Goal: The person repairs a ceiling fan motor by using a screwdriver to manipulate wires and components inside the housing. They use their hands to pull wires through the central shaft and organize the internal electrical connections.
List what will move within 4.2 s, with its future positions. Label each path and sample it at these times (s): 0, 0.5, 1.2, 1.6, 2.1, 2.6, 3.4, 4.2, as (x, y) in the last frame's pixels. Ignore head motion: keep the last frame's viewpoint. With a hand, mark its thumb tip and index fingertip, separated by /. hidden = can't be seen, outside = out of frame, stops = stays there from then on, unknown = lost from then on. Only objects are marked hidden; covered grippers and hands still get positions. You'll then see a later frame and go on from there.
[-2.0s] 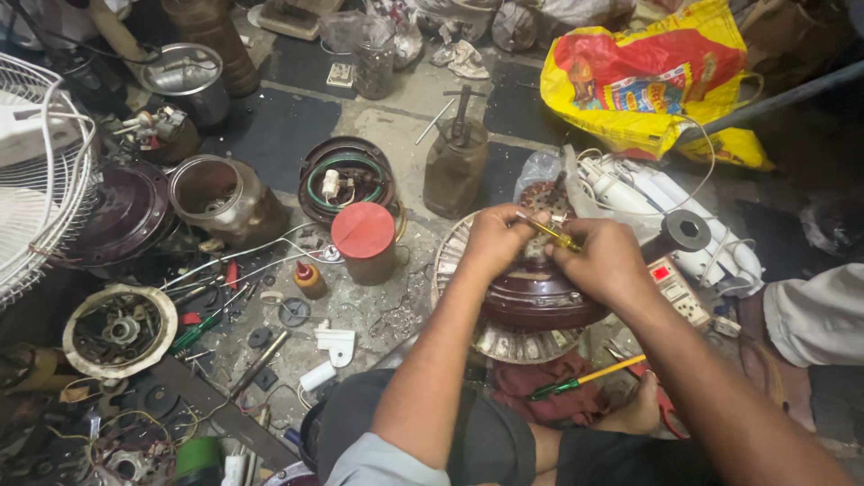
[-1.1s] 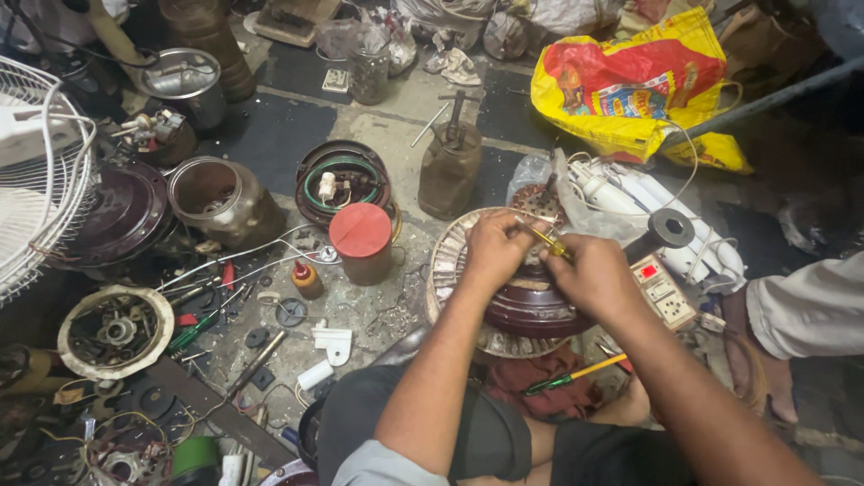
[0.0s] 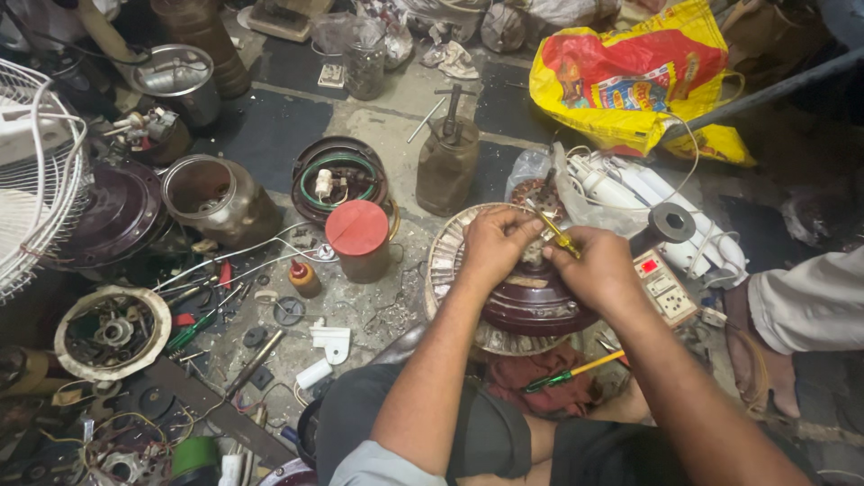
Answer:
small yellow screwdriver: (559, 235) (556, 240) (573, 218) (551, 223) (539, 232) stops
left hand: (541, 227)/(533, 224) (539, 229)/(529, 225) (532, 226)/(527, 225) (519, 215)/(518, 226) (524, 215)/(521, 221) (527, 214)/(522, 220) stops
right hand: (547, 251)/(557, 244) (546, 255)/(557, 249) (571, 237)/(565, 245) (541, 244)/(543, 229) stops

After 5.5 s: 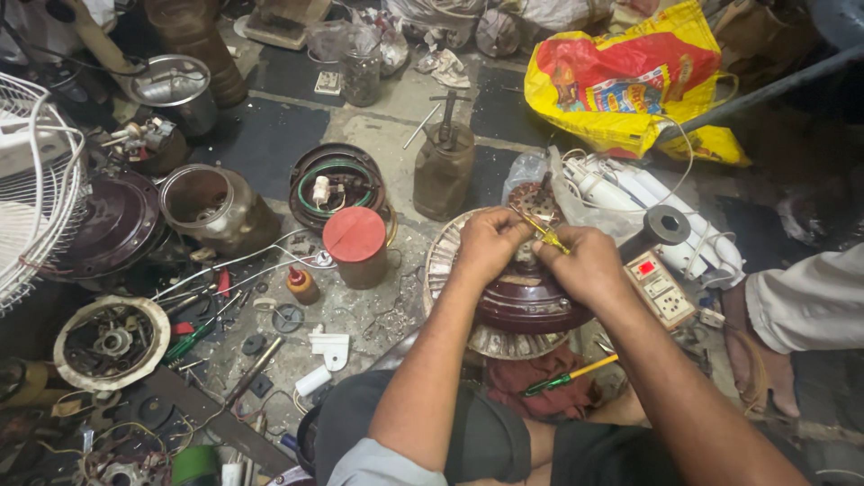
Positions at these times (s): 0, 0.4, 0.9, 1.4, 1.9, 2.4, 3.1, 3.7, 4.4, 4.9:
small yellow screwdriver: (544, 232) (585, 225) (566, 226) (549, 227) (549, 224) (547, 228) (550, 235) (551, 234) (547, 230) (572, 207)
right hand: (539, 247)/(549, 248) (600, 236)/(595, 227) (579, 265)/(577, 248) (537, 248)/(545, 231) (532, 251)/(540, 242) (538, 247)/(546, 230) (540, 254)/(548, 246) (538, 252)/(548, 245) (538, 252)/(549, 236) (575, 227)/(573, 245)

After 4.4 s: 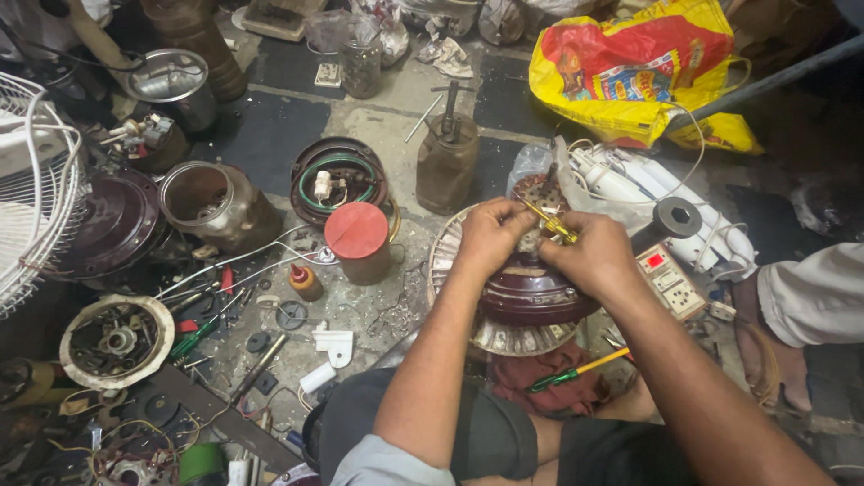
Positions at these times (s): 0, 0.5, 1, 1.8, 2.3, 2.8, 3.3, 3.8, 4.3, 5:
small yellow screwdriver: (552, 223) (578, 198) (547, 230) (549, 226) (553, 222) (551, 224) (549, 225) (544, 229) (574, 257) (579, 262)
maroon ceiling fan motor: (535, 278) (539, 277) (536, 277) (537, 278) (541, 277) (540, 275) (537, 276) (533, 280) (544, 278) (555, 283)
left hand: (534, 218)/(529, 212) (533, 213)/(530, 214) (533, 212)/(529, 216) (535, 218)/(535, 212) (535, 217)/(534, 210) (538, 213)/(536, 213) (539, 209)/(534, 214) (538, 215)/(533, 216) (549, 237)/(548, 222) (559, 284)/(560, 231)
right hand: (543, 246)/(554, 229) (581, 218)/(579, 237) (544, 246)/(548, 235) (545, 243)/(550, 234) (546, 243)/(549, 234) (544, 241)/(550, 233) (543, 238)/(550, 224) (548, 244)/(552, 229) (559, 255)/(559, 243) (562, 263)/(566, 257)

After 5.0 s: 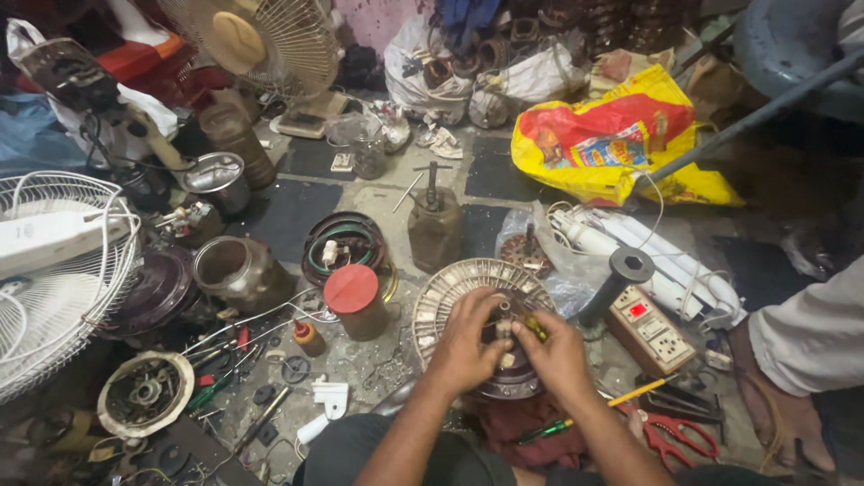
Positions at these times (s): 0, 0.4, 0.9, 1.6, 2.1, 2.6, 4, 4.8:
small yellow screwdriver: (533, 325) (531, 325) (527, 323) (529, 331) (525, 329) (528, 330) (532, 373) (527, 352)
right hand: (516, 327)/(522, 321) (514, 328)/(518, 321) (511, 327)/(515, 325) (512, 332)/(517, 326) (512, 331)/(517, 326) (512, 327)/(518, 328) (523, 377)/(525, 353) (536, 359)/(524, 346)

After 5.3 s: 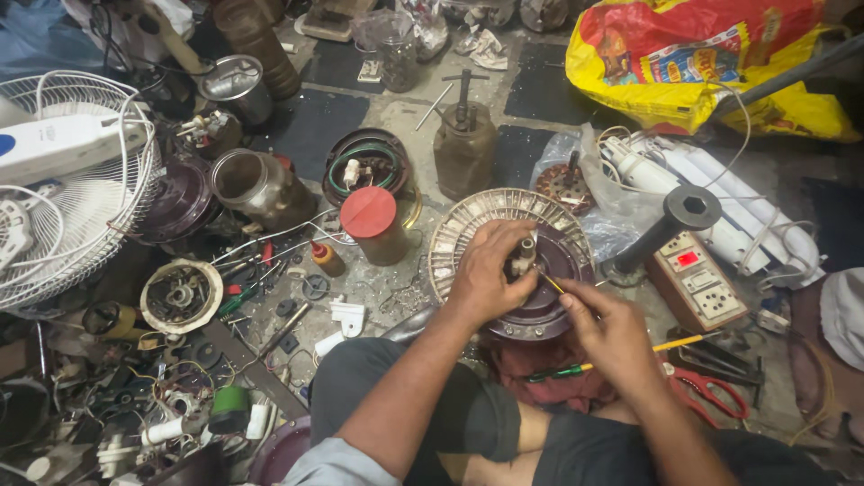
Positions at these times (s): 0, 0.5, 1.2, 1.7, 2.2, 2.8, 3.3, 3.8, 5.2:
small yellow screwdriver: (556, 286) (553, 279) (561, 293) (559, 296) (561, 298) (559, 287) (568, 301) (558, 289) (566, 305)
right hand: (567, 303)/(564, 285) (561, 303)/(561, 279) (566, 285)/(553, 289) (563, 289)/(554, 310) (572, 288)/(554, 307) (560, 297)/(564, 300) (568, 290)/(561, 302) (557, 300)/(562, 298) (553, 310)/(563, 283)

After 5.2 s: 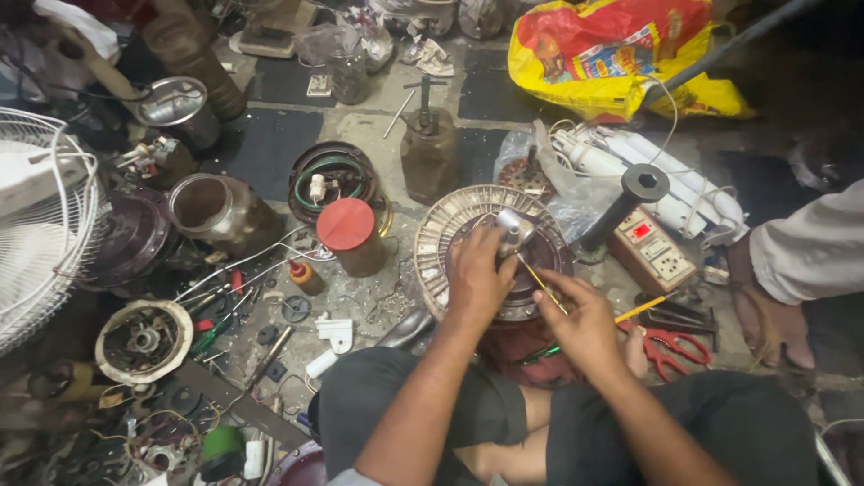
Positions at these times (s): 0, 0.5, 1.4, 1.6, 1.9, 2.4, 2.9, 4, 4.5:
small yellow screwdriver: (547, 290) (543, 293) (534, 267) (537, 268) (523, 261) (543, 272) (570, 272) (515, 442) hidden
left hand: (513, 260)/(505, 229) (521, 257)/(506, 233) (518, 258)/(505, 239) (516, 258)/(503, 236) (512, 259)/(501, 236) (514, 261)/(482, 218) (524, 257)/(483, 207) (506, 261)/(482, 233) (510, 261)/(504, 216)
right hand: (537, 297)/(541, 271) (535, 295)/(540, 274) (545, 294)/(541, 270) (541, 280)/(536, 270) (540, 291)/(537, 264) (546, 276)/(536, 276) (535, 276)/(571, 243) (534, 457)/(524, 430) (546, 411)/(540, 393)

